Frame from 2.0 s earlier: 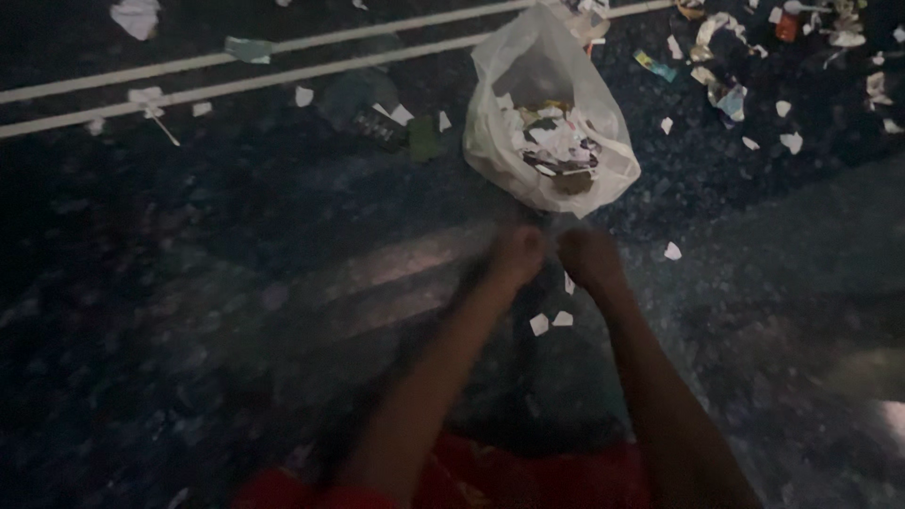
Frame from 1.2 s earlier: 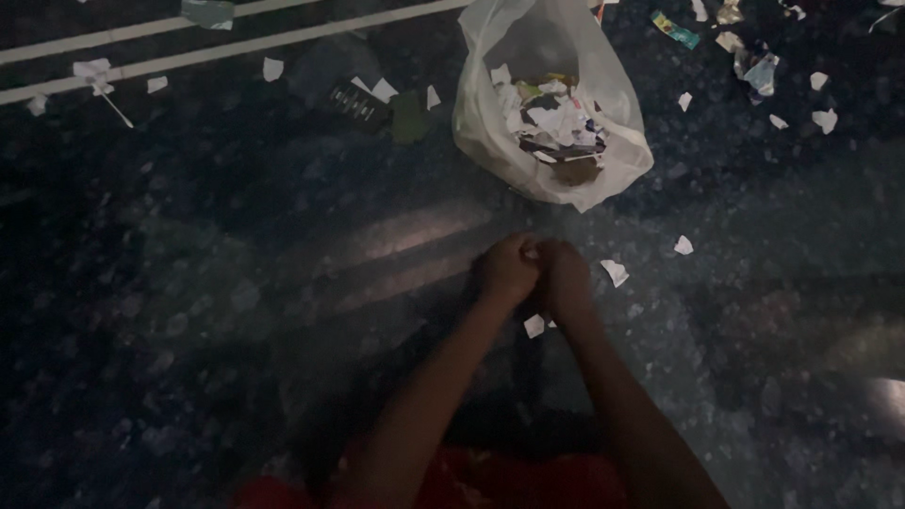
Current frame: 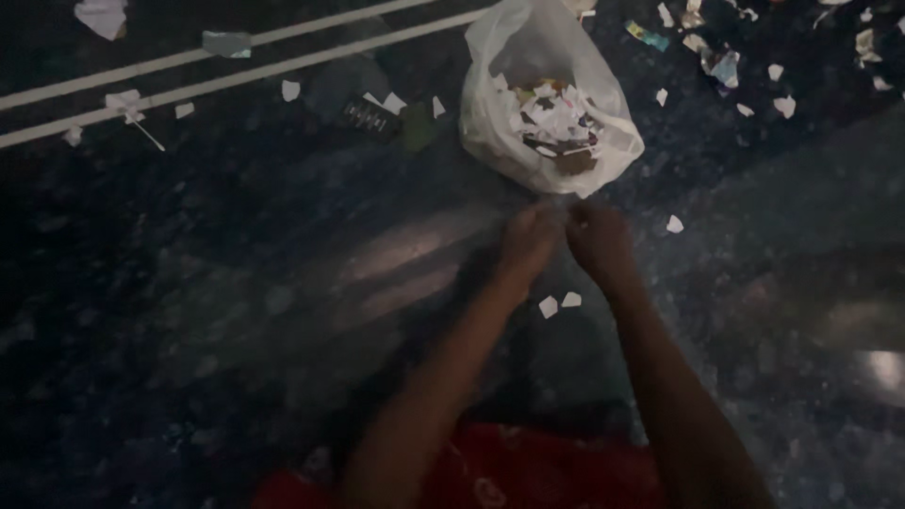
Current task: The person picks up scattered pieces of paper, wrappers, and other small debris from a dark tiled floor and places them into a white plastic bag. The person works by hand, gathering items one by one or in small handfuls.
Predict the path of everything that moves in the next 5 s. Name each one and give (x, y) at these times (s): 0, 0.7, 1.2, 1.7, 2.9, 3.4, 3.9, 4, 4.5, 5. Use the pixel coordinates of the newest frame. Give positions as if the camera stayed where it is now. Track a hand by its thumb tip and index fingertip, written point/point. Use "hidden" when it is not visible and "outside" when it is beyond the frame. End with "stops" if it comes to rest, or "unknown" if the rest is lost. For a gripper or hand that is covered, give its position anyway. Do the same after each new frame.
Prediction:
white plastic bag: (549, 99) (549, 99) (549, 99) (549, 99) (549, 99) (582, 196) (775, 184) (809, 202) (785, 169) (785, 169)
white paper scrap: (618, 253) (618, 253) (618, 253) (618, 253) (739, 105) hidden hidden hidden hidden hidden
left hand: (554, 225)/(548, 210) (560, 285)/(564, 285) (639, 63)/(626, 45) (620, 175)/(607, 149) (736, 138)/(718, 129) (553, 210)/(569, 162) (741, 147)/(763, 133) (742, 188)/(760, 171) (612, 125)/(604, 98) (538, 148)/(533, 140)
right hand: (571, 221)/(574, 213) (558, 298)/(561, 287) (638, 111)/(646, 85) (668, 149)/(666, 126) (653, 190)/(662, 183) (582, 250)/(621, 185) (738, 248)/(811, 226) (803, 249)/(862, 237) (760, 210)/(800, 174) (585, 207)/(586, 188)

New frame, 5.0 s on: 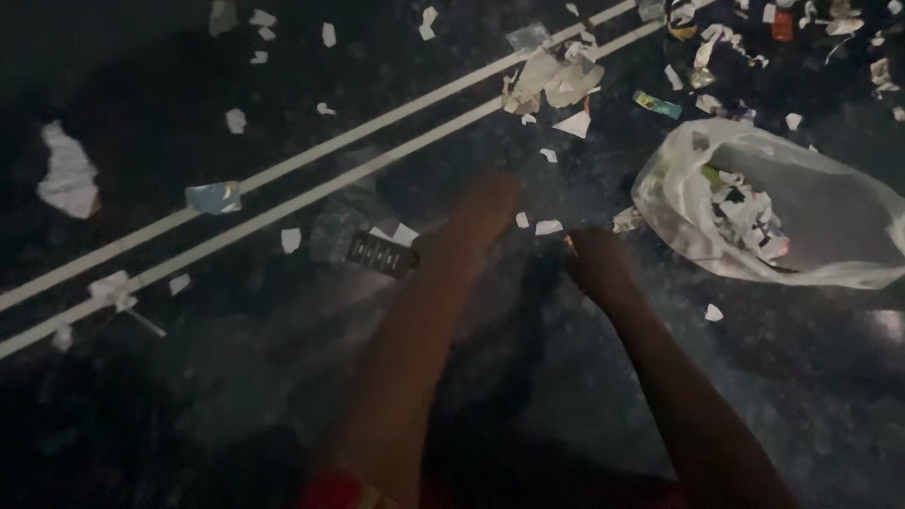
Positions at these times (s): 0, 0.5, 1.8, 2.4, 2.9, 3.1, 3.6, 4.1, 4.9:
left hand: (514, 207)/(508, 199) (527, 245)/(524, 246) (551, 266)/(555, 268) (547, 277)/(548, 289) (548, 270)/(541, 289) (543, 273)/(537, 288) (546, 257)/(545, 278) (582, 247)/(575, 244) (759, 222)/(734, 203)
right hand: (569, 258)/(567, 238) (542, 251)/(546, 251) (575, 280)/(585, 273) (589, 286)/(585, 282) (547, 298)/(548, 291) (545, 286)/(544, 292) (559, 269)/(546, 281) (580, 250)/(556, 246) (835, 179)/(813, 170)

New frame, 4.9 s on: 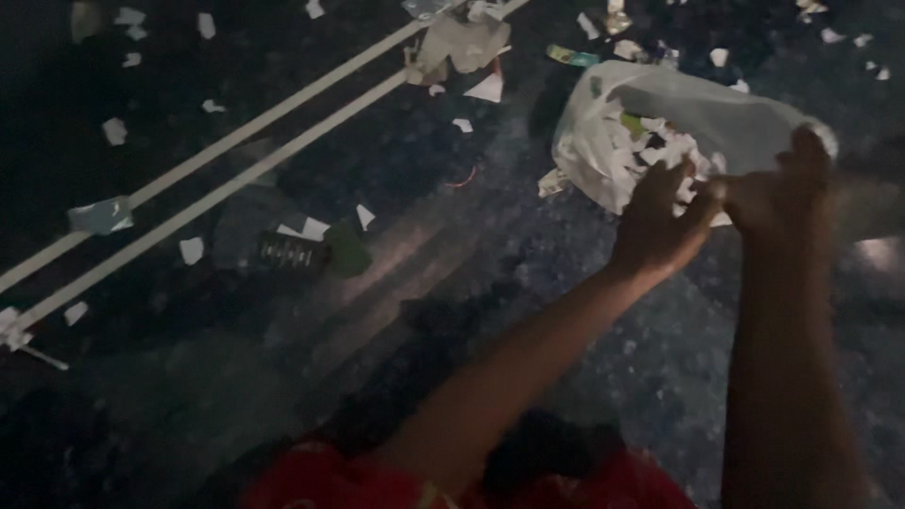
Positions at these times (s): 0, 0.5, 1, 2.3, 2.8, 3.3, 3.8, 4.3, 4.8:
black printed tag: (291, 253) (291, 253) (398, 170) hidden (618, 136) (618, 136) hidden hidden hidden
dark green scrap: (346, 250) (346, 250) (346, 250) (346, 250) (346, 250) (552, 170) (582, 134) hidden hidden
clear plastic wrapper: (252, 219) (252, 219) (252, 219) (252, 219) (252, 219) (252, 219) (252, 219) (252, 219) (370, 135)
left hand: (717, 192)/(696, 173) (452, 172)/(444, 170) (384, 161)/(371, 147) (639, 96)/(636, 94) (532, 113)/(529, 137) (543, 192)/(535, 165) (576, 150)/(564, 136) (510, 102)/(505, 123) (341, 124)/(339, 135)
right hand: (787, 145)/(769, 136) (504, 195)/(511, 169) (405, 192)/(414, 162) (610, 130)/(623, 96) (641, 161)/(634, 162) (570, 197)/(580, 188) (611, 163)/(586, 155) (584, 136)/(572, 123) (392, 178)/(391, 134)

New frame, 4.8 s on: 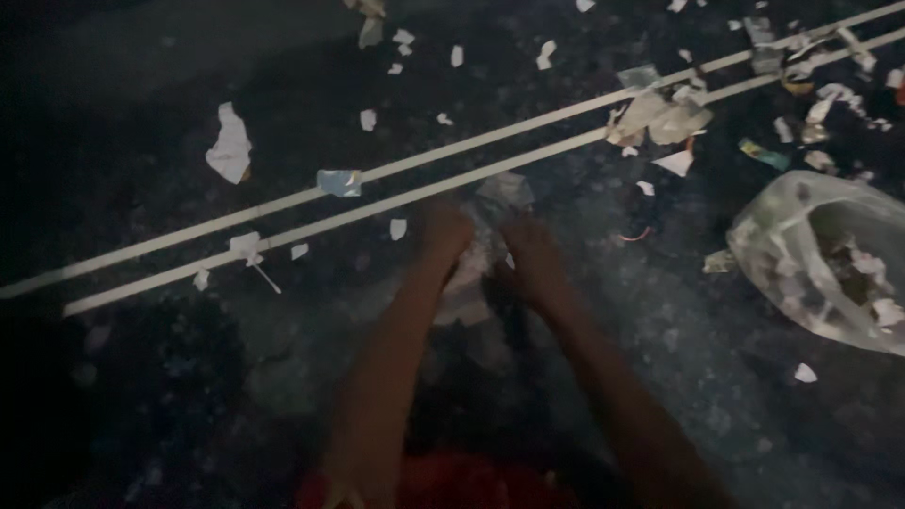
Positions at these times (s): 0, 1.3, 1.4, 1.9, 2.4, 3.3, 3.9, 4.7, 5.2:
clear plastic wrapper: (488, 226) (559, 198) (572, 212) hidden hidden hidden hidden hidden hidden
long white paper scrap: (447, 285) (447, 285) (447, 285) (447, 285) (447, 285) (447, 285) (447, 285) (482, 232) hidden
left hand: (461, 213)/(457, 221) (541, 193)/(540, 165) (560, 198)/(571, 179) (686, 254)/(696, 217) (724, 286)/(752, 245) (616, 231)/(633, 195) (437, 313)/(440, 242) (475, 273)/(481, 261) (514, 240)/(520, 228)
right hand: (499, 264)/(504, 225) (566, 217)/(570, 203) (595, 215)/(574, 208) (693, 231)/(674, 212) (768, 249)/(799, 226) (637, 231)/(661, 192) (458, 314)/(465, 259) (493, 268)/(490, 252) (532, 246)/(531, 235)

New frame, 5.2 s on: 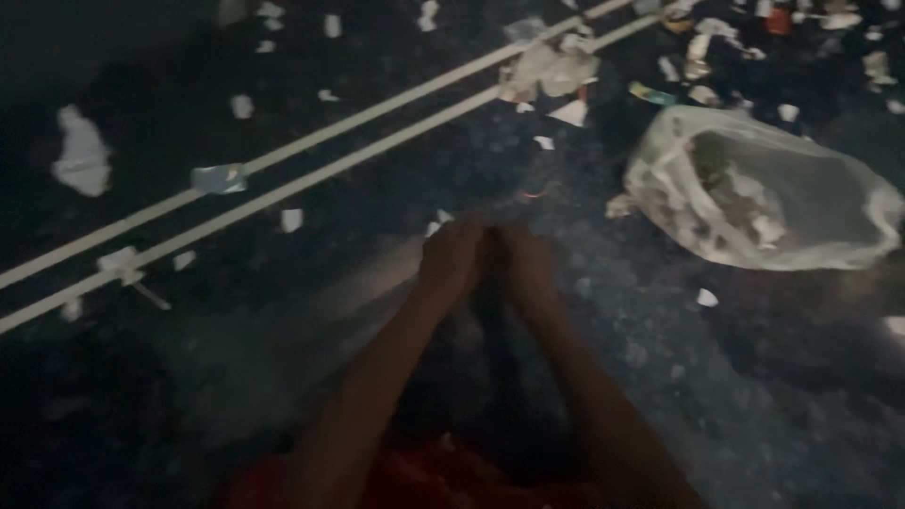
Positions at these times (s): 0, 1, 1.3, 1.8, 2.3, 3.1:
white paper scrap: (433, 228) (433, 228) (433, 228) (476, 238) hidden hidden
left hand: (480, 241)/(484, 227) (564, 233)/(579, 203) (455, 239)/(455, 222) (463, 246)/(466, 235) (486, 250)/(488, 235) (664, 203)/(666, 162)
right hand: (499, 247)/(497, 234) (610, 240)/(612, 215) (510, 261)/(513, 236) (478, 247)/(474, 229) (496, 252)/(497, 237) (708, 196)/(706, 192)

